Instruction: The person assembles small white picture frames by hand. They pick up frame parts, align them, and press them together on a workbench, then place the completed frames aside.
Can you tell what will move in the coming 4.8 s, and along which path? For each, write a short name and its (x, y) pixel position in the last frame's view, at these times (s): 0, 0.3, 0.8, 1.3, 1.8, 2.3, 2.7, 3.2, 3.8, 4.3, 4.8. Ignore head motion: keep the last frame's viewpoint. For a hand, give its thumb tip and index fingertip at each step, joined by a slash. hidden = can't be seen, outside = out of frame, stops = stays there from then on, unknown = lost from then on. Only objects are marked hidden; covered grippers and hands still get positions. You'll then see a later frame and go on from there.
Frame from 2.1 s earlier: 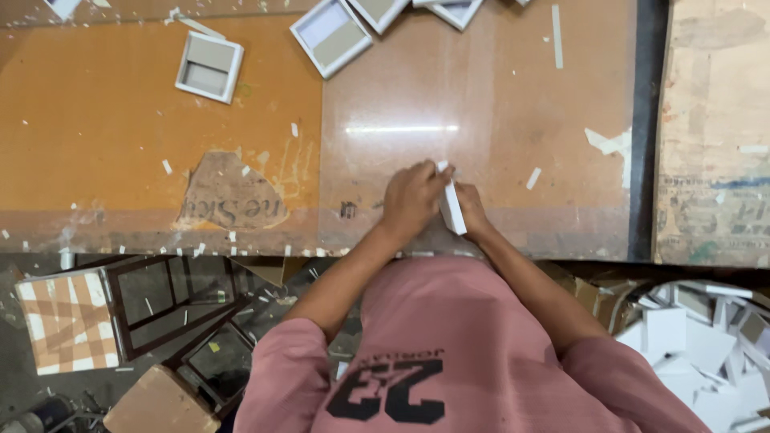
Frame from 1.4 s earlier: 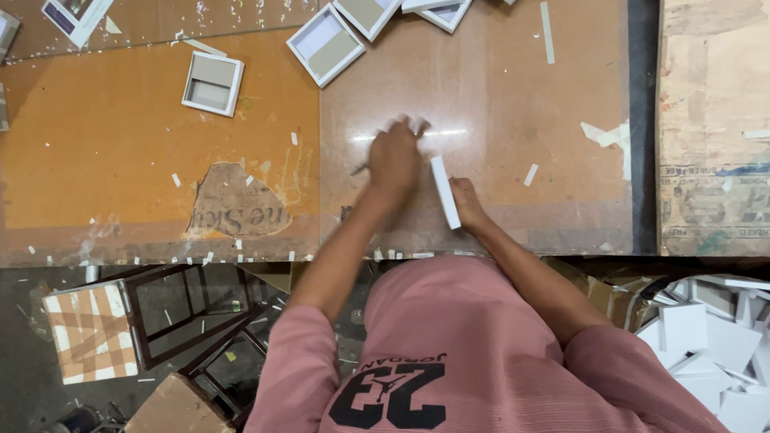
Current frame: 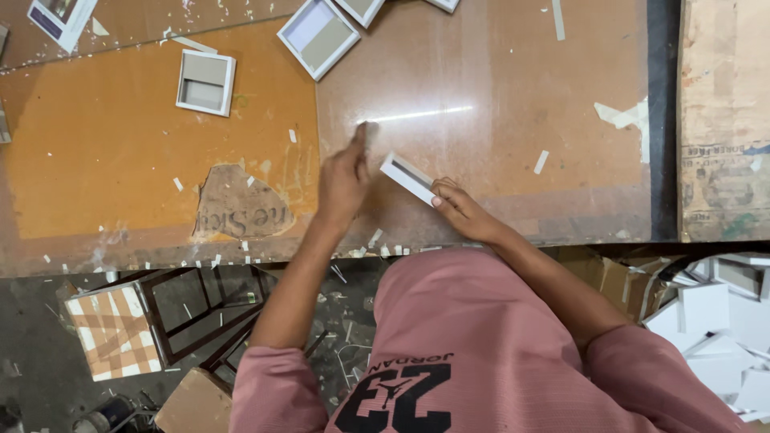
small white square frame: (410, 179) (431, 174) (424, 173) (409, 194) (426, 211) (413, 181) (416, 182) (427, 166) (433, 186) (439, 199) (457, 187)
flat gray smoothing tool: (365, 138) (406, 180) (426, 207) (343, 123) (420, 217) (410, 207) (376, 155) (442, 224) (444, 225) (425, 192) (452, 250)
left hand: (362, 150)/(360, 118) (415, 191)/(410, 160) (408, 214)/(430, 191) (359, 125)/(353, 106) (426, 222)/(423, 196) (409, 217)/(405, 186) (381, 170)/(377, 132) (428, 233)/(437, 223) (440, 230)/(443, 208) (418, 196)/(431, 172) (444, 255)/(460, 239)
right hand: (430, 198)/(432, 204) (431, 220)/(420, 184) (426, 219)/(420, 209) (428, 231)/(421, 218) (441, 252)/(424, 211) (451, 209)/(426, 195) (450, 195)/(440, 202) (467, 183)/(438, 193) (450, 182)/(434, 192) (444, 186)/(424, 188) (458, 185)/(457, 167)

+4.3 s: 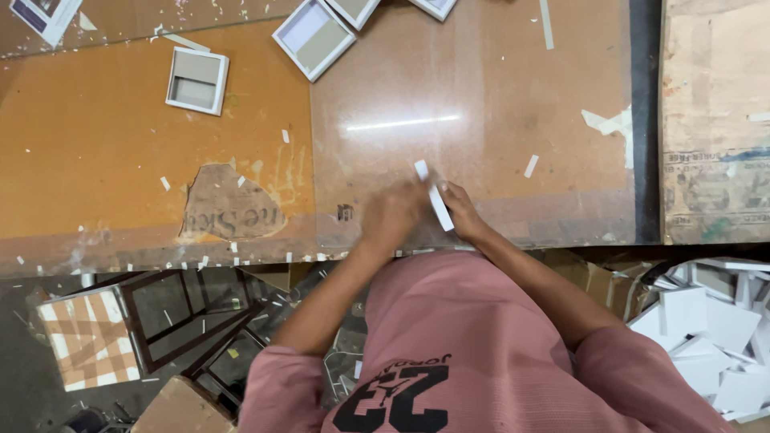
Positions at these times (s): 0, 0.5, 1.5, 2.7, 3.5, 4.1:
small white square frame: (434, 196) (452, 185) (494, 174) (493, 157) (741, 324) hidden
small white square frame: (354, 8) (354, 8) (354, 8) (354, 8) (354, 8) (409, 39)
flat gray smoothing tool: (421, 189) (447, 247) (448, 137) (472, 175) (387, 198) (364, 195)
left hand: (414, 193)/(427, 169) (439, 252)/(456, 236) (477, 142)/(492, 134) (502, 202)/(507, 195) (404, 210)/(416, 196) (379, 186)/(377, 176)
right hand: (439, 183)/(420, 185) (453, 183)/(452, 165) (494, 221)/(532, 149) (488, 209)/(525, 143) (661, 226)/(747, 251) (388, 99)/(398, 47)

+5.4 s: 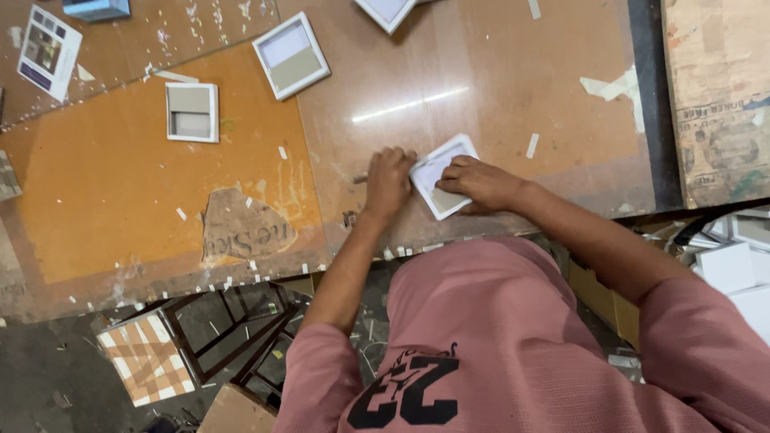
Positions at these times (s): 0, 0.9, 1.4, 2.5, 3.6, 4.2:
small white square frame: (445, 177) (434, 182) (444, 196) (457, 144) (430, 168) (425, 169)
flat gray smoothing tool: (380, 172) (381, 196) (404, 235) (377, 191) (376, 146) (437, 188)
left hand: (406, 173)/(415, 159) (398, 194)/(405, 178) (420, 230)/(427, 218) (375, 201)/(377, 186) (377, 158)/(377, 123) (424, 193)/(441, 160)
right hand: (462, 218)/(437, 189) (459, 199)/(452, 199) (462, 203)/(466, 181) (461, 190)/(459, 159) (449, 201)/(436, 184) (450, 196)/(444, 175)

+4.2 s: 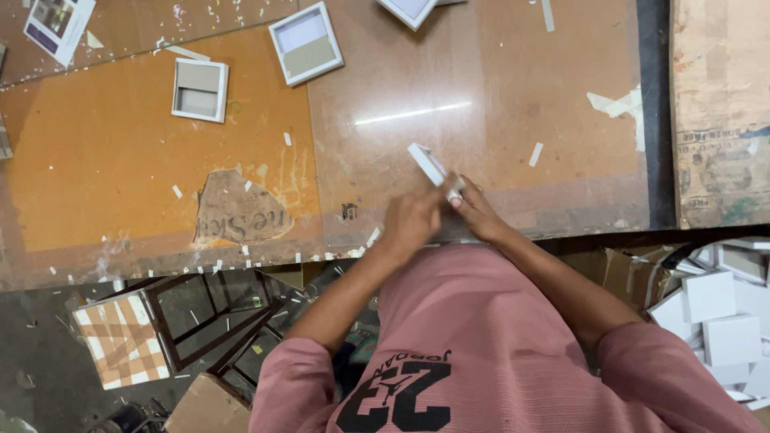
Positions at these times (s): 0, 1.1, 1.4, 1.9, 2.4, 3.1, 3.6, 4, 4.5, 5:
small white square frame: (433, 170) (445, 183) (449, 179) (446, 166) (438, 169) (446, 176) (459, 181) (459, 148) (455, 164) outside
flat gray smoothing tool: (445, 189) (441, 172) (464, 202) (427, 182) (412, 136) (454, 186) (399, 144) (422, 151) (444, 193) (415, 214)
left hand: (431, 193)/(453, 161) (434, 185)/(440, 162) (448, 213)/(467, 190) (412, 194)/(424, 168) (406, 146)/(420, 114) (444, 196)/(452, 180) (423, 131)/(427, 119) (446, 153)/(453, 141) (476, 200)/(485, 194) (442, 217)/(444, 206)
right hand: (453, 200)/(449, 179) (453, 198)/(442, 178) (483, 167)/(450, 186) (443, 214)/(440, 190) (445, 199)/(447, 194) (447, 220)/(441, 204) (465, 206)/(473, 176) (456, 199)/(489, 130) (469, 209)/(505, 145) (676, 223)/outside

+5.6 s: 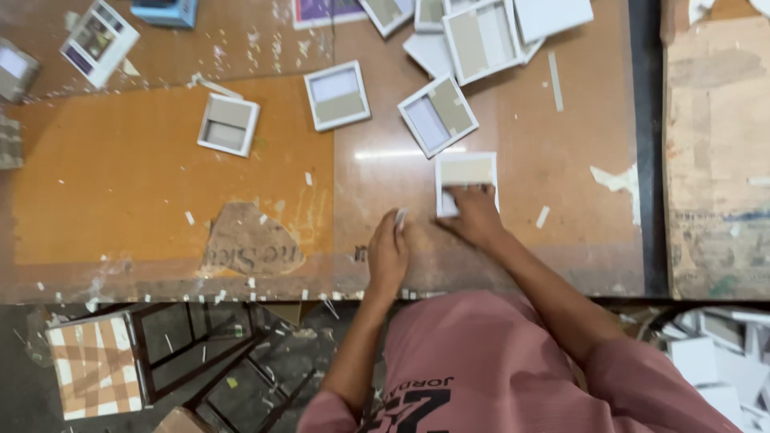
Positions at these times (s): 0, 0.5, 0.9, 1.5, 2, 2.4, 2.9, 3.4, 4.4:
small white square frame: (467, 184) (476, 218) (452, 205) (452, 213) (447, 216) (454, 228) (457, 230) (448, 238) (445, 231)
flat gray smoothing tool: (397, 221) (407, 243) (463, 236) (448, 226) (466, 242) (396, 174) (446, 244) (405, 181) (382, 195)
left hand: (399, 228)/(397, 212) (429, 239)/(440, 231) (449, 243)/(466, 222) (437, 239)/(449, 227) (455, 257)/(470, 235) (403, 176)/(402, 156) (443, 247)/(449, 231) (411, 191)/(416, 171) (390, 196)/(391, 181)
right hand: (433, 225)/(444, 193) (443, 255)/(451, 226) (467, 241)/(457, 219) (454, 241)/(451, 235) (459, 235)/(447, 240) (469, 248)/(455, 244) (442, 260)/(440, 216) (441, 280)/(438, 229) (449, 258)/(444, 248)

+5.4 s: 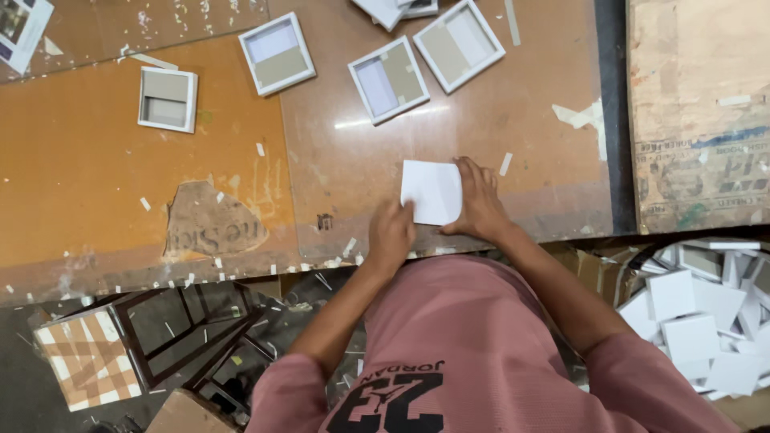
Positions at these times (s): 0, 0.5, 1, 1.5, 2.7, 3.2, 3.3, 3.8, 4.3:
small white square frame: (389, 81) (389, 81) (389, 81) (382, 144) (414, 161) (411, 164) (409, 166) (404, 169) (401, 188)
flat gray smoothing tool: (399, 214) (414, 226) (391, 229) (363, 199) (376, 170) (371, 188) (375, 195) (412, 194) (387, 196)
left hand: (409, 212)/(414, 199) (435, 240)/(444, 231) (392, 234)/(395, 223) (365, 201)/(360, 183) (393, 171)/(384, 169) (387, 197)/(381, 197) (393, 196)/(387, 200) (403, 209)/(407, 181) (375, 200)/(393, 175)
right hand: (442, 230)/(458, 157) (465, 227)/(475, 165) (575, 222)/(636, 199) (396, 171)/(391, 144) (423, 198)/(420, 190) (422, 205)/(416, 195) (413, 204)/(409, 187) (425, 192)/(413, 188) (431, 209)/(416, 204)

